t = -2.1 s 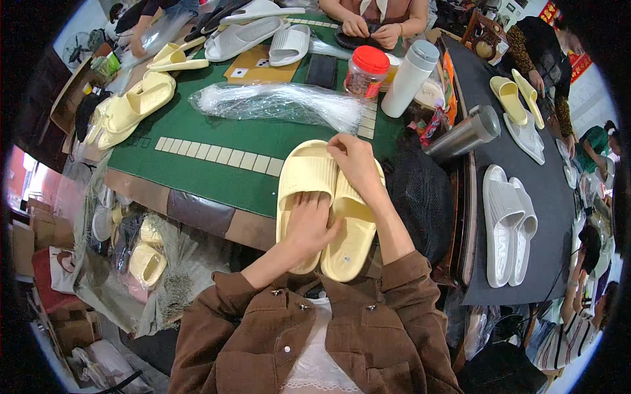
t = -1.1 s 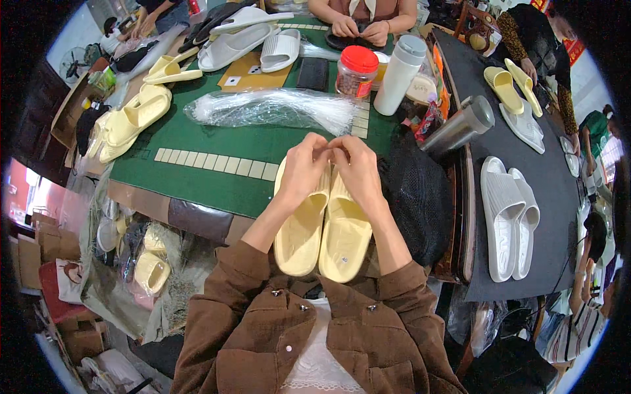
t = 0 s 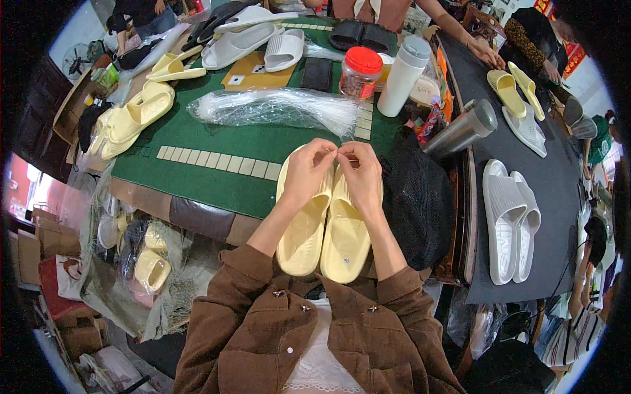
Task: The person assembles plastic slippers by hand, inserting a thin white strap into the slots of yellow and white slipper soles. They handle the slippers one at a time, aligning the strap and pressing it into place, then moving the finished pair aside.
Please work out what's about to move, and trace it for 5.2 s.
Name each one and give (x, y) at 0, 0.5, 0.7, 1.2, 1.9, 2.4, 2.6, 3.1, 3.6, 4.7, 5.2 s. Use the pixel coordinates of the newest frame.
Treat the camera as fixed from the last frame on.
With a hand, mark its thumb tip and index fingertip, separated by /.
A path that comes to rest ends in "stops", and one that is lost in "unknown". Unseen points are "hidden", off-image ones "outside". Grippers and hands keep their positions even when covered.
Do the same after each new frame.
thin white plastic strap: (337, 152) (338, 153) (336, 151) (337, 152) (333, 152) (333, 154) (341, 157) (341, 156) (368, 150) (397, 168) (391, 168)
left hand: (333, 154)/(332, 150) (333, 155)/(333, 152) (333, 154)/(331, 151) (333, 155)/(331, 152) (333, 158)/(332, 154) (334, 162)/(331, 155) (336, 162)/(334, 156) (333, 158)/(332, 151) (333, 158)/(334, 155) (341, 181)/(339, 167) (331, 210)/(341, 181)
right hand: (341, 156)/(342, 153) (342, 157)/(342, 152) (340, 156)/(341, 149) (342, 154)/(343, 150) (337, 155)/(339, 148) (333, 156)/(339, 155) (345, 150)/(349, 150) (356, 147)/(357, 147) (413, 141)/(408, 130) (362, 217)/(366, 182) (368, 217)/(368, 183)

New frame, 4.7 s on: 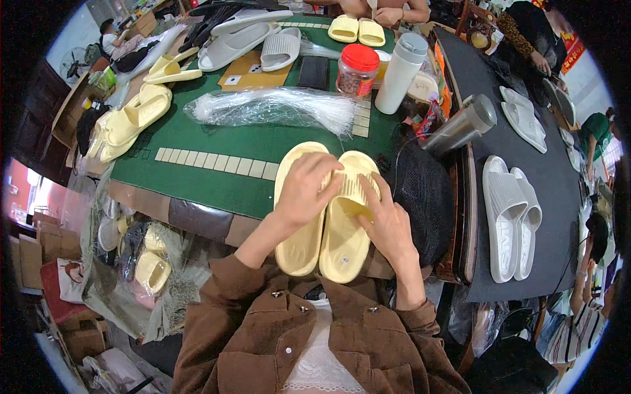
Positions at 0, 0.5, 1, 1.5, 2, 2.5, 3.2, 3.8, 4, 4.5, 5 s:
yellow slipper: (301, 207) (299, 204) (294, 206) (292, 207) (293, 207) (293, 207) (219, 185) (210, 186) (210, 186) (211, 184) (187, 180)
yellow slipper: (349, 215) (349, 215) (346, 218) (344, 217) (344, 217) (344, 217) (264, 183) (254, 183) (254, 183) (255, 183) (224, 171)
light gray slipper: (503, 217) (503, 217) (503, 217) (503, 217) (503, 217) (502, 216) (500, 220) (371, 232) (331, 221) (312, 216) (311, 214)
light gray slipper: (528, 222) (528, 222) (528, 222) (528, 222) (529, 210) (530, 210) (528, 211) (428, 194) (375, 185) (359, 201) (359, 201)
thin white plastic strap: (396, 165) (390, 166) hidden hidden hidden hidden hidden hidden hidden (420, 201) (419, 201)
left hand: (340, 180)/(338, 165) (330, 209)/(339, 180) (321, 207)/(327, 179) (320, 206)/(325, 179) (325, 205)/(328, 180) (322, 204)/(328, 178) (239, 171)/(238, 149) (229, 172)/(227, 149) (229, 172)/(228, 148) (232, 168)/(230, 147) (201, 160)/(198, 142)
right hand: (361, 216)/(365, 180) (367, 215)/(366, 182) (354, 223)/(357, 192) (499, 215)/(501, 203) (526, 218)/(534, 214) (520, 209)/(524, 211) (519, 213)/(523, 219) (417, 229)/(422, 210) (364, 206)/(378, 205) (337, 198)/(352, 203) (335, 197)/(349, 202)

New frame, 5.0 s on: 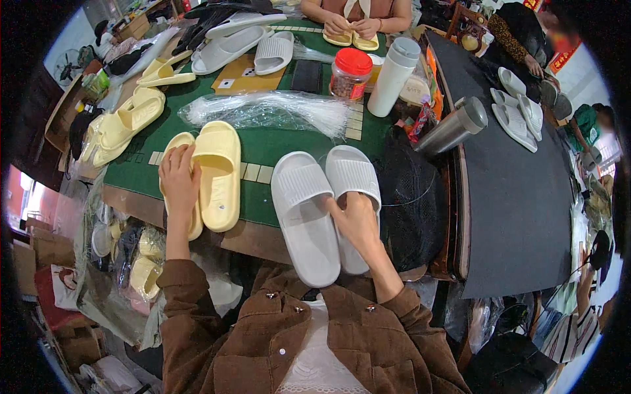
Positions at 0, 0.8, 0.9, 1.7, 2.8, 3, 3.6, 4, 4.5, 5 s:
light gray slipper: (306, 217) (297, 205) stops
light gray slipper: (355, 202) (350, 211) stops
thin white plastic strap: (412, 202) (404, 219) (406, 219) (354, 215) (350, 289) (350, 302) hidden hidden hidden hidden
left hand: (194, 164)/(191, 145) (307, 187)/(310, 162) (313, 188)/(316, 162) (337, 215)/(345, 194) (290, 273)/(301, 266) (296, 281)/(307, 271) (326, 236)/(305, 195) (331, 220)/(313, 210) (330, 218)/(315, 212) (330, 210)/(317, 205)
right hand: (329, 199)/(343, 204) (341, 205)/(333, 196) (345, 206)/(337, 196) (381, 217)/(374, 201) (406, 230)/(406, 215) (373, 243)/(368, 241) (332, 222)/(340, 205) (325, 201)/(332, 213) (327, 201)/(329, 212) (325, 209)/(332, 210)

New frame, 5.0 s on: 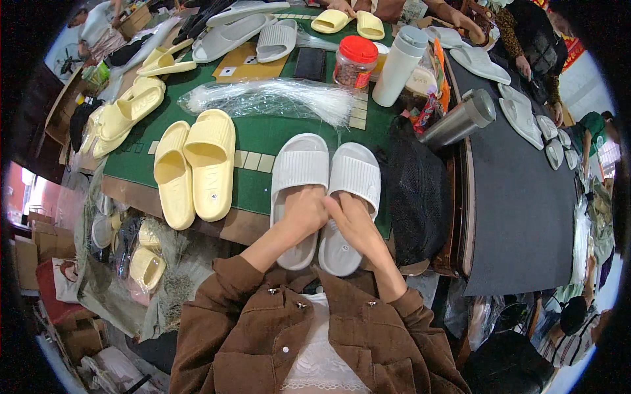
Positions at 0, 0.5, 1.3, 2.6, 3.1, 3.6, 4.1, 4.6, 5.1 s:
thin white plastic strap: hidden (345, 142) (317, 130) (336, 144) (335, 144) (334, 147) (326, 148) (331, 147) (335, 144)
left hand: (332, 201)/(318, 196) (337, 199)/(318, 197) (337, 197)/(318, 196) (332, 145)/(330, 139) (327, 144)/(325, 141) (328, 149)/(330, 145) (321, 144)/(322, 141) (326, 149)/(329, 146) (330, 152)/(331, 146)
right hand: (326, 200)/(334, 201) (356, 155)/(357, 151) (318, 125)/(313, 126) (342, 145)/(335, 141) (341, 146)/(336, 139) (334, 150)/(337, 146) (333, 152)/(334, 148) (331, 152)/(334, 141) (341, 146)/(342, 139)

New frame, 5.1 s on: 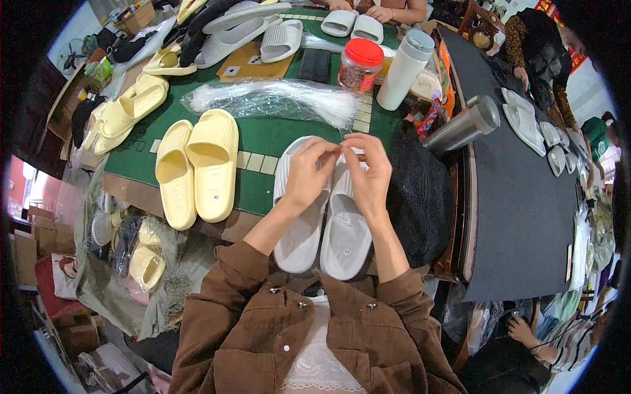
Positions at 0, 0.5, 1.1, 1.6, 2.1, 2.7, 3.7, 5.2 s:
thin white plastic strap: (340, 147) (350, 150) (336, 149) (333, 151) (334, 149) (339, 151) (340, 154) (312, 161)
left hand: (334, 155)/(335, 149) (324, 146)/(329, 140) (329, 152)/(333, 146) (329, 152)/(329, 147) (323, 149)/(324, 145) (327, 150)/(328, 148) (328, 156)/(328, 152) (334, 165)/(333, 156)
right hand: (346, 149)/(347, 143) (384, 139)/(382, 133) (341, 154)/(339, 149) (339, 159)/(337, 154) (346, 156)/(347, 150) (354, 158)/(354, 154) (340, 154)/(344, 151) (320, 166)/(325, 158)

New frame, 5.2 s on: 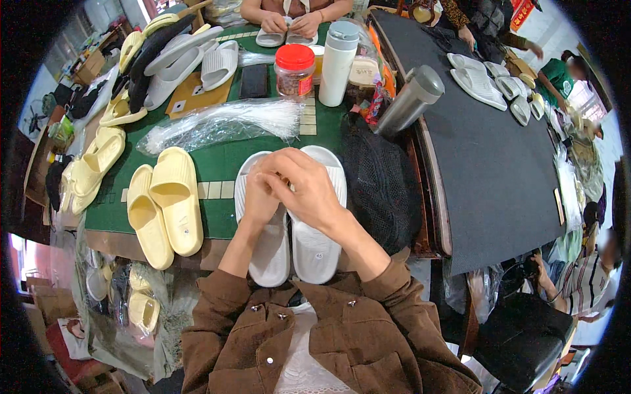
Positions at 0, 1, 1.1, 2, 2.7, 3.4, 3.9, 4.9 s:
light gray slipper: (266, 219) (266, 219) (266, 219) (266, 219) (265, 218) (265, 217) (261, 217) (250, 211)
light gray slipper: (317, 216) (317, 216) (317, 216) (317, 216) (320, 217) (319, 217) (316, 215) (302, 210)
thin white plastic strap: (263, 176) (264, 175) (269, 170) (288, 151) (325, 163) (421, 235) (466, 199) (514, 151)
left hand: (288, 175)/(286, 166) (287, 173)/(288, 164) (285, 173)/(286, 163) (275, 163)/(276, 151) (316, 224)/(317, 188) (297, 221)/(320, 192) (296, 220)/(314, 192) (284, 210)/(298, 187)
right hand: (269, 180)/(271, 172) (271, 178)/(272, 170) (275, 174)/(277, 166) (317, 139)/(313, 138) (369, 138)/(366, 130) (542, 283)/(524, 284) (554, 276)/(553, 267) (516, 159)/(517, 156)

